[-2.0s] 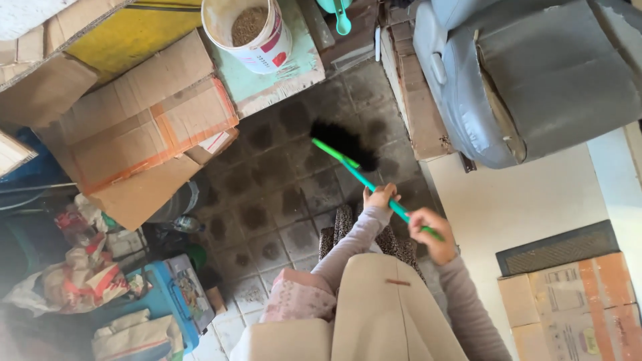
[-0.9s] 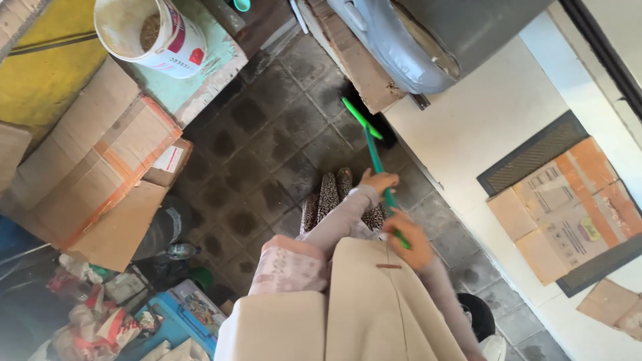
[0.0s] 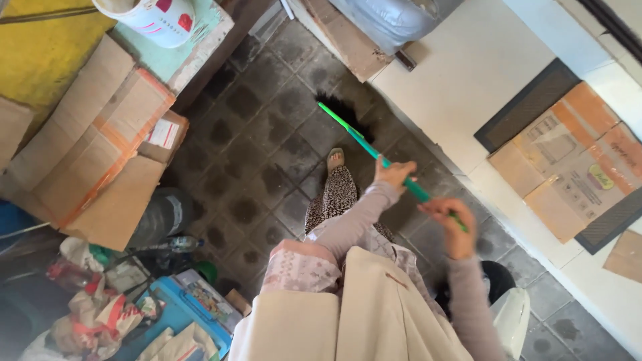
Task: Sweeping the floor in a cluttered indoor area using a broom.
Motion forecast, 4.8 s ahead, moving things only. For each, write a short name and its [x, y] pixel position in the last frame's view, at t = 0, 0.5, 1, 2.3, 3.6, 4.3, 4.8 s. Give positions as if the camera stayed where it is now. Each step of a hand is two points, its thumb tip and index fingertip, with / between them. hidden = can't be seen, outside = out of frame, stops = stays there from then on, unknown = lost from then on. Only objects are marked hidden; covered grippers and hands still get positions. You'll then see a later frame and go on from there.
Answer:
green broom with black bristles: [374, 153] [330, 166] [195, 163] [206, 149] [221, 158] [241, 155] [252, 161]
left hand: [405, 186]/[412, 170] [370, 186]/[364, 181] [266, 178]/[259, 170] [248, 183]/[251, 163] [250, 178]/[255, 168] [287, 184]/[286, 172] [288, 191]/[297, 184]
right hand: [434, 213]/[437, 215] [356, 213]/[356, 215] [223, 212]/[235, 217] [209, 197]/[219, 199] [227, 191]/[235, 195] [232, 222]/[239, 230] [275, 199]/[278, 207]

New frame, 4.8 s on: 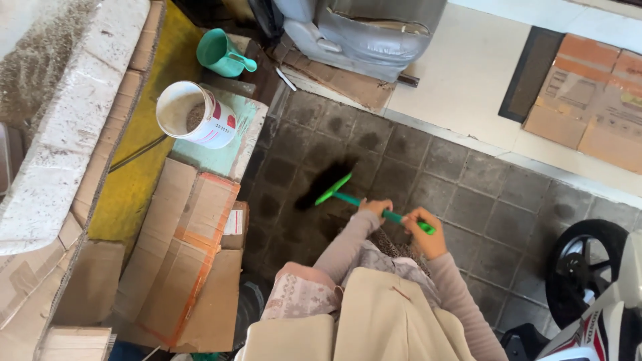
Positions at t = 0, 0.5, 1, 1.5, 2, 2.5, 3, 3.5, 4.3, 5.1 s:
green broom with black bristles: [353, 201] [375, 155] [365, 196] [426, 185] [398, 198] [413, 213] [411, 225] [416, 252] [409, 257] [386, 209]
left hand: [386, 218]/[393, 208] [407, 173]/[402, 167] [397, 232]/[403, 218] [448, 220]/[445, 222] [430, 245]/[444, 237] [434, 259]/[447, 255] [440, 249]/[441, 244] [467, 268]/[465, 260] [453, 265]/[448, 255] [423, 225]/[413, 215]
right hand: [403, 218]/[409, 224] [401, 212]/[412, 211] [399, 243]/[406, 243] [426, 244]/[435, 250] [478, 271]/[485, 277] [464, 282]/[462, 281] [440, 297]/[436, 296] [492, 348]/[489, 353] [483, 344]/[485, 342] [425, 282]/[417, 277]

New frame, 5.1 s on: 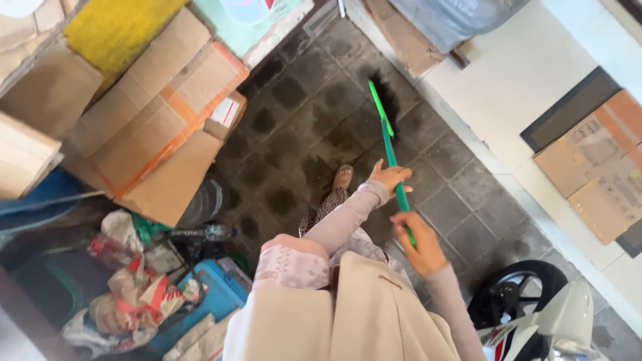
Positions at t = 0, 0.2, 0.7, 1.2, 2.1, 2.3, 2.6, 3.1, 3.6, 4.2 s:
green broom with black bristles: [390, 153] [370, 136] [387, 67] [391, 69] [397, 76] [396, 56] [377, 87] [340, 141] [268, 241] [257, 209]
left hand: [413, 190]/[408, 177] [395, 173]/[401, 158] [409, 113]/[407, 106] [435, 95]/[430, 83] [440, 80]/[433, 82] [427, 77]/[421, 77] [414, 96]/[411, 87] [381, 127]/[371, 125] [307, 225]/[299, 213] [314, 202]/[310, 198]
right hand: [399, 228]/[393, 221] [409, 183]/[404, 179] [407, 112]/[400, 109] [471, 56]/[469, 61] [513, 52]/[516, 65] [467, 80]/[467, 81] [461, 45]/[469, 60] [460, 122]/[466, 112] [317, 219]/[326, 212] [308, 258]/[289, 236]

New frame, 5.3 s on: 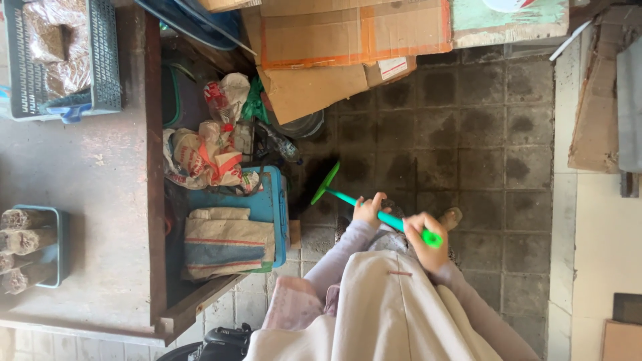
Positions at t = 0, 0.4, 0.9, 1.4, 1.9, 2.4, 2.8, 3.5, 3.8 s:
green broom with black bristles: [349, 200] [370, 184] [361, 187] [357, 188] [395, 181] [387, 171] [418, 179] [400, 182] [400, 184]
left hand: [395, 210]/[388, 196] [404, 205]/[403, 198] [395, 202]/[394, 197] [389, 210]/[387, 203] [410, 198]/[409, 189] [408, 196]/[408, 186] [428, 212]/[429, 201] [413, 208]/[410, 199] [411, 207]/[409, 200]
right hand: [407, 225]/[418, 236] [400, 245]/[416, 254] [403, 224]/[416, 228] [392, 258]/[408, 261] [395, 251]/[406, 254] [389, 218]/[399, 223] [406, 251]/[419, 260] [402, 231]/[412, 238] [401, 231]/[411, 237]

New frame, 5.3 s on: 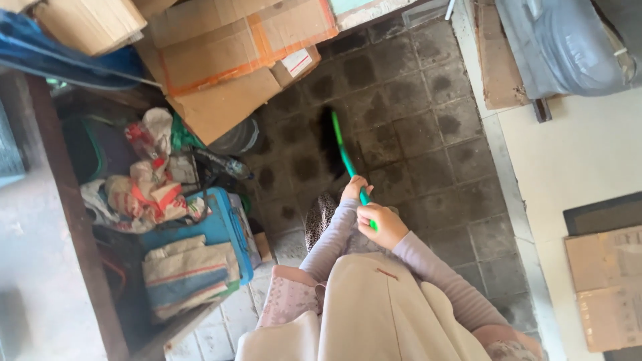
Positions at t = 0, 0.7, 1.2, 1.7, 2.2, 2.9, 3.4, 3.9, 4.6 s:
green broom with black bristles: [349, 165] [367, 210] [372, 212] [372, 195] [287, 174] [306, 113] [363, 107] [342, 94] [363, 77]
left hand: [376, 184]/[370, 180] [397, 212]/[390, 212] [405, 225]/[398, 229] [401, 201]/[392, 201] [326, 184]/[318, 185] [321, 151]/[314, 148] [365, 150]/[357, 148] [349, 125]/[341, 123] [364, 119]/[355, 116]
right hand: [358, 226]/[368, 225] [397, 263]/[408, 261] [426, 294]/[442, 293] [396, 261]/[404, 259] [324, 223]/[336, 222] [310, 173]/[322, 177] [371, 164]/[384, 171] [356, 132]/[364, 139] [378, 123]/[387, 133]

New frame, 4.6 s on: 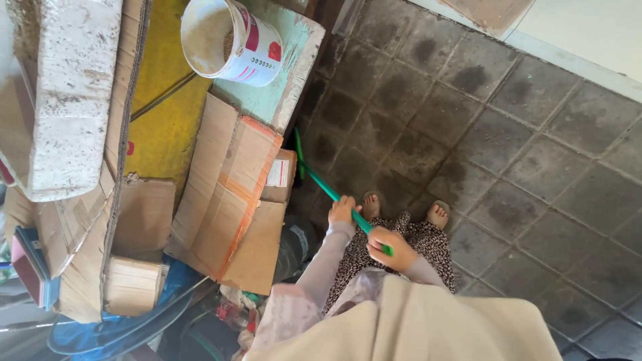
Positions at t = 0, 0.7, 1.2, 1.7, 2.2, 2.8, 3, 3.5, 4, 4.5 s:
green broom with black bristles: [327, 189] [330, 184] [359, 176] [386, 167] [351, 152] [424, 140] [416, 99] [443, 160] [454, 122] [498, 212]
left hand: [366, 205]/[355, 207] [364, 201]/[355, 205] [384, 208]/[373, 213] [407, 191]/[397, 197] [379, 175]/[370, 178] [437, 179]/[424, 183] [428, 144]/[418, 145] [460, 203]/[448, 202] [457, 145]/[446, 142] [516, 246]/[499, 242]
right hand: [368, 247]/[385, 251] [365, 253]/[382, 255] [371, 294]/[382, 295] [402, 254]/[420, 267] [392, 231]/[412, 240] [434, 259]/[450, 276] [427, 214]/[444, 229] [458, 271]/[474, 293] [438, 217]/[439, 220] [492, 355]/outside

